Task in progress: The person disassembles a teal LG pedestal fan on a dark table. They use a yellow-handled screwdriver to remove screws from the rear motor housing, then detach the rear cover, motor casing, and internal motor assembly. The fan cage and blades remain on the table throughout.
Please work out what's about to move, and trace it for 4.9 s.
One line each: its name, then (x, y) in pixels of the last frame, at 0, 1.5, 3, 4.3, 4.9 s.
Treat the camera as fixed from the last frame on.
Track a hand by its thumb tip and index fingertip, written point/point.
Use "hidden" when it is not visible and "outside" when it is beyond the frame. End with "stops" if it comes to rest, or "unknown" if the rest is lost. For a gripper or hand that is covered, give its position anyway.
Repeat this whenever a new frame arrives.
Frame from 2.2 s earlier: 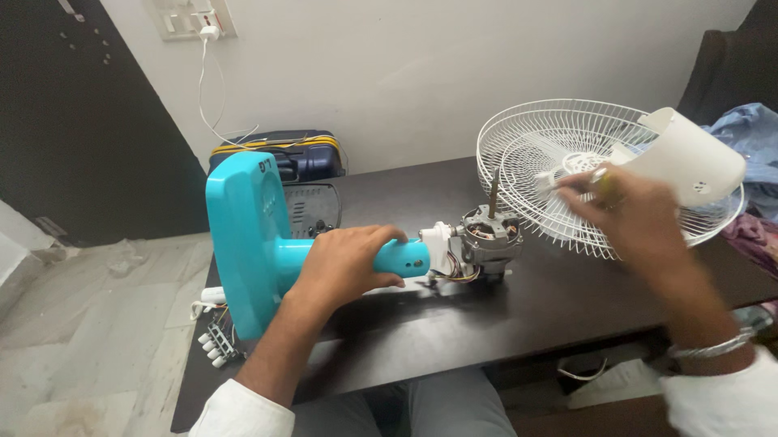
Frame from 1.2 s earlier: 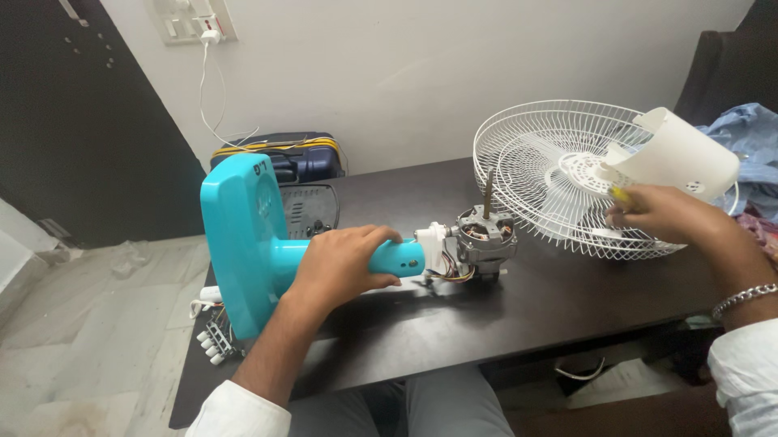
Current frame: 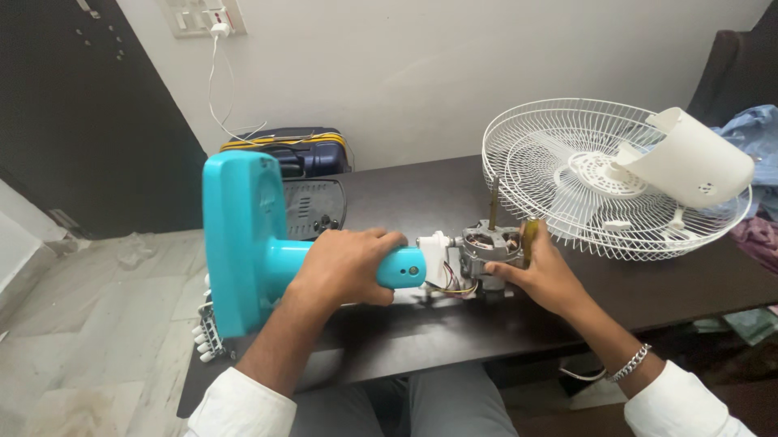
yellow-handled screwdriver: (530, 238) (515, 232) (468, 274) (445, 264) (441, 260)
long metal bolt: (413, 271) (413, 259) (415, 257) (413, 256) (408, 254)
left hand: (385, 294)/(395, 248) (416, 336)/(399, 330) (401, 268)/(397, 248) stops
right hand: (488, 266)/(515, 234) (488, 232)/(499, 239) (470, 288)/(483, 267) (437, 280)/(452, 261) (428, 276)/(437, 251)

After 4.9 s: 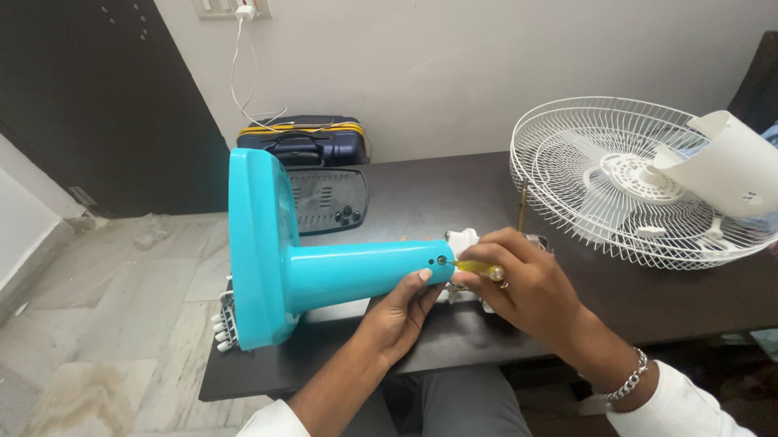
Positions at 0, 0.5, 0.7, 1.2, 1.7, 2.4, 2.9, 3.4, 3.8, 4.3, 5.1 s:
yellow-handled screwdriver: (472, 267) (460, 274) (450, 277) (454, 266) (458, 254) (456, 245) (458, 244) (449, 237) (452, 238) (453, 244) (451, 261)
right hand: (456, 282)/(468, 257) (450, 273)/(461, 268) (465, 274)/(455, 279) (458, 289)/(464, 308) (455, 261)/(458, 243) (458, 248)/(454, 214) (469, 242)/(458, 211) (453, 245)/(453, 206) (454, 242)/(450, 205) (457, 248)/(450, 207) (442, 274)/(439, 240)

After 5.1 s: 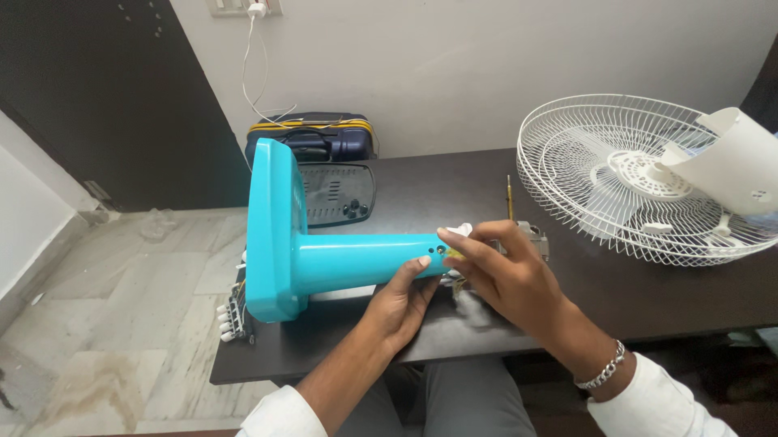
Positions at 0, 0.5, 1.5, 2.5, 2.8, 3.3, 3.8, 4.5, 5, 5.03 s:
yellow-handled screwdriver: (456, 254) (461, 241) (461, 236) (464, 229) (459, 220) (458, 217) (458, 219) (452, 215) (457, 219) (460, 217)
left hand: (426, 259)/(430, 250) (427, 261)/(427, 250) (426, 260)/(426, 250) (430, 259)/(431, 251) (438, 278)/(437, 263) (435, 274)/(437, 259) (436, 269)/(439, 257) (436, 270)/(443, 259) stops
right hand: (447, 267)/(444, 233) (456, 252)/(455, 210) (466, 243)/(457, 208) (465, 227)/(467, 182) (459, 206)/(467, 175) (456, 210)/(461, 153) (456, 209)/(458, 175) (450, 217)/(458, 185) (456, 202)/(456, 203) (463, 198)/(459, 200)

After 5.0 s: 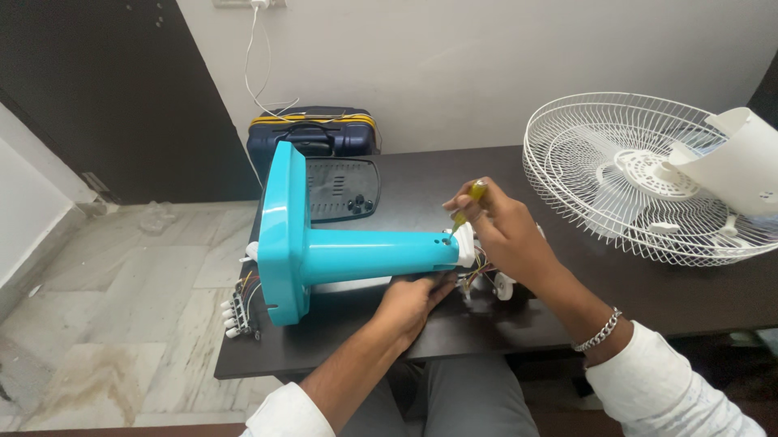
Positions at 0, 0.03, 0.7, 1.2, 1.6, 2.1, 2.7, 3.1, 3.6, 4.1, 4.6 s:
yellow-handled screwdriver: (462, 215) (464, 212) (466, 226) (469, 235) (476, 239) (476, 243) (465, 236) (458, 226) (459, 231) (489, 219) (625, 281)
long metal bolt: (446, 240) (446, 240) (444, 239) (442, 229) (443, 233) (442, 237) (444, 237) (440, 237) (436, 236) (459, 235) (599, 267)
left hand: (440, 269)/(446, 258) (440, 269)/(446, 260) (436, 274)/(447, 274) (436, 270)/(438, 261) (436, 268)/(447, 269) (435, 270)/(445, 270) (438, 271)/(448, 273) (435, 272)/(445, 270) (434, 275)/(445, 276) (462, 299)/(472, 297) (545, 353)/(548, 347)
right hand: (462, 198)/(460, 198) (468, 194)/(463, 196) (463, 234)/(459, 220) (467, 240)/(451, 220) (477, 246)/(450, 226) (474, 250)/(451, 232) (450, 245)/(451, 230) (444, 240)/(441, 223) (442, 244)/(435, 228) (470, 234)/(471, 213) (611, 282)/(607, 265)

